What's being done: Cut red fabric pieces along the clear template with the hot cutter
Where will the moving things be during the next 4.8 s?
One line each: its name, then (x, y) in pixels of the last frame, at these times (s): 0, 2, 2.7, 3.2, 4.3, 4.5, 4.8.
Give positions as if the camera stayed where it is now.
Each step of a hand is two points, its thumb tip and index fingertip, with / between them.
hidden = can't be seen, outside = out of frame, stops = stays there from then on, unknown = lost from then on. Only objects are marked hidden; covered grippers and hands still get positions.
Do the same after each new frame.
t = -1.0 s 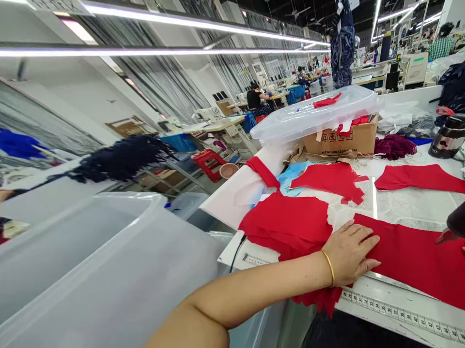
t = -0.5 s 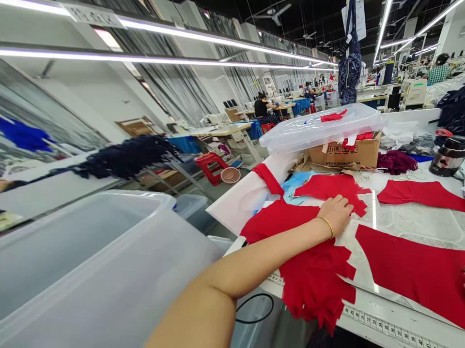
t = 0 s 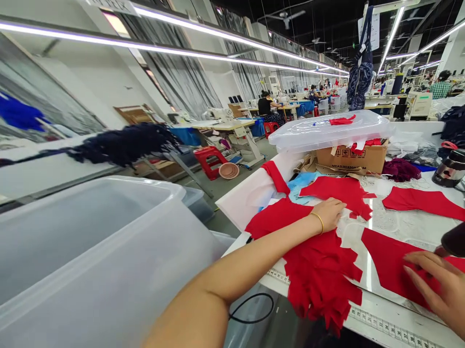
black hot cutter: (455, 240) (455, 240) (455, 240) (455, 240) outside outside outside
sheer red mesh piece: (339, 192) outside (429, 279) hidden hidden hidden hidden
left hand: (343, 218)/(345, 209) (367, 280)/(380, 276) (390, 242)/(396, 243) (387, 235)/(392, 238) (417, 264)/(440, 269) (430, 274)/(456, 280) (464, 287)/outside

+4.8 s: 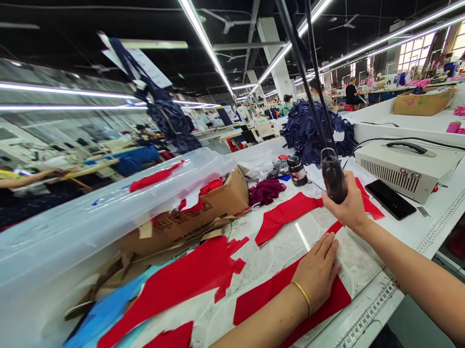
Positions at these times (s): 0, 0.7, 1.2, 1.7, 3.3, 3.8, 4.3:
black hot cutter: (333, 178) (341, 175) (347, 175) (353, 184) hidden hidden hidden
left hand: (335, 265)/(340, 243) (345, 263)/(341, 238) (339, 253)/(339, 236) (331, 229)/(329, 230) outside/(254, 310) (255, 326)/(257, 324) (246, 318)/(247, 322)
right hand: (323, 193)/(334, 181) (327, 187)/(338, 183) (330, 187)/(343, 181) (332, 198)/(346, 192) unknown

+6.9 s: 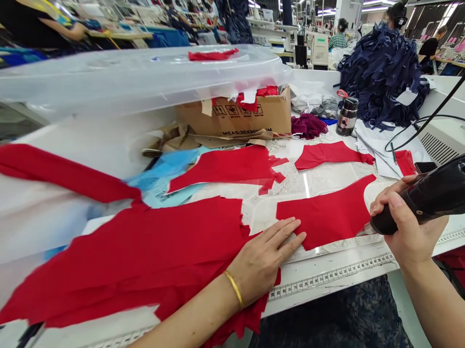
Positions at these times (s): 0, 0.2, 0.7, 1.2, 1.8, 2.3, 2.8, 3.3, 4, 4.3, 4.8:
black hot cutter: (425, 196) (430, 196) (400, 194) (316, 149) (301, 159) (300, 169) (310, 182) (320, 195) (330, 151) (343, 149) (364, 148)
left hand: (273, 250)/(304, 236) (271, 250)/(303, 237) (269, 251)/(298, 233) (281, 249)/(296, 233) (287, 259)/(300, 244) (285, 260)/(298, 246) (265, 248)/(285, 231) (269, 250)/(289, 232) (283, 259)/(301, 239) (280, 259)/(300, 240) (276, 258)/(301, 240)
right hand: (387, 194)/(399, 182) (393, 193)/(402, 185) (374, 184)/(389, 173) (279, 160)/(296, 161) (263, 166)/(278, 157) (265, 178)/(280, 164) (279, 186)/(293, 171) (295, 195)/(307, 183) (296, 157)/(307, 157) (308, 153)/(324, 147) (331, 150)/(346, 146)

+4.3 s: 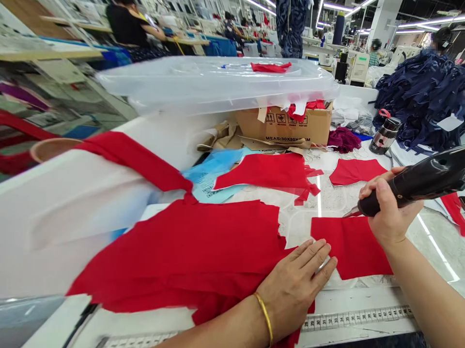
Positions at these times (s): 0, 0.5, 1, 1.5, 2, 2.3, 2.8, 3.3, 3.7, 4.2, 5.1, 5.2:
black hot cutter: (418, 182) (436, 182) (451, 181) (463, 180) outside (464, 176) (462, 176) outside outside outside (456, 195) (456, 195)
red fabric panel: (357, 245) (357, 245) (357, 245) (357, 245) (357, 245) (357, 245) (357, 245) (357, 245) (357, 245) (357, 245) (353, 306) (329, 294)
left hand: (314, 279)/(336, 262) (309, 277)/(336, 262) (325, 279)/(336, 263) (323, 293)/(337, 267) (381, 265)/(393, 248) (389, 253)/(395, 238) (389, 254)/(396, 240) (393, 245)/(399, 231) (391, 244)/(399, 233) (355, 220)/(362, 216) (369, 292)/(323, 282) (350, 321)/(298, 289)
right hand: (375, 179)/(388, 174) (394, 178)/(407, 175) (409, 176)/(419, 177) (419, 175)/(431, 178) (430, 171)/(445, 173) (426, 172)/(438, 170) (424, 172)/(433, 174) (433, 168)/(446, 169) (438, 168)/(453, 170) unknown

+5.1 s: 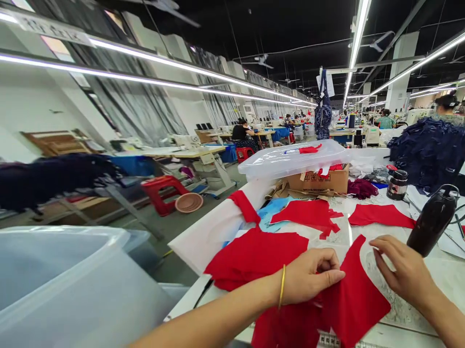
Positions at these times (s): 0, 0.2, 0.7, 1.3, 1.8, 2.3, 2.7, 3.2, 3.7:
red fabric panel: (349, 298) (338, 299) (307, 273) (275, 262) (260, 258) stops
red fabric panel: (379, 216) (379, 216) (379, 216) (379, 216) (379, 216) (379, 216) (382, 215) (374, 258) (365, 262)
left hand: (352, 277)/(331, 279) (333, 274)/(315, 278) (276, 252)/(275, 253) (216, 271)/(232, 271) (307, 249)/(310, 249) (350, 227)/(350, 220) (352, 225)/(352, 219) (328, 276)/(331, 287) (311, 301)/(344, 285)
right hand: (380, 252)/(369, 246) (361, 248)/(349, 243) (347, 237)/(347, 241) (325, 293)/(323, 300) (372, 292)/(371, 299) (373, 294)/(372, 306) (377, 294)/(374, 307) (389, 295)/(384, 301) (432, 269)/(419, 260)

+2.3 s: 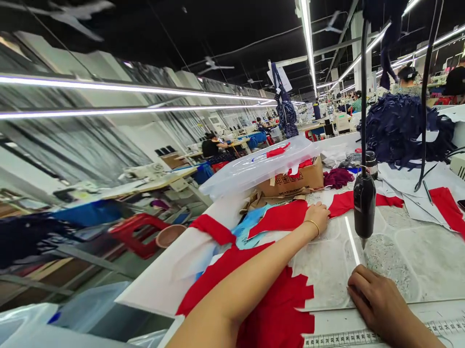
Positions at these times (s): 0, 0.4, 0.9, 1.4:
red fabric panel: (356, 201) (356, 200) (345, 248) (342, 253)
left hand: (331, 219)/(330, 212) (332, 217)/(331, 210) (308, 278)/(313, 288) (296, 307)/(327, 281)
right hand: (352, 283)/(352, 294) (353, 283)/(354, 296) (362, 282)/(358, 289) (405, 240)/(394, 235)

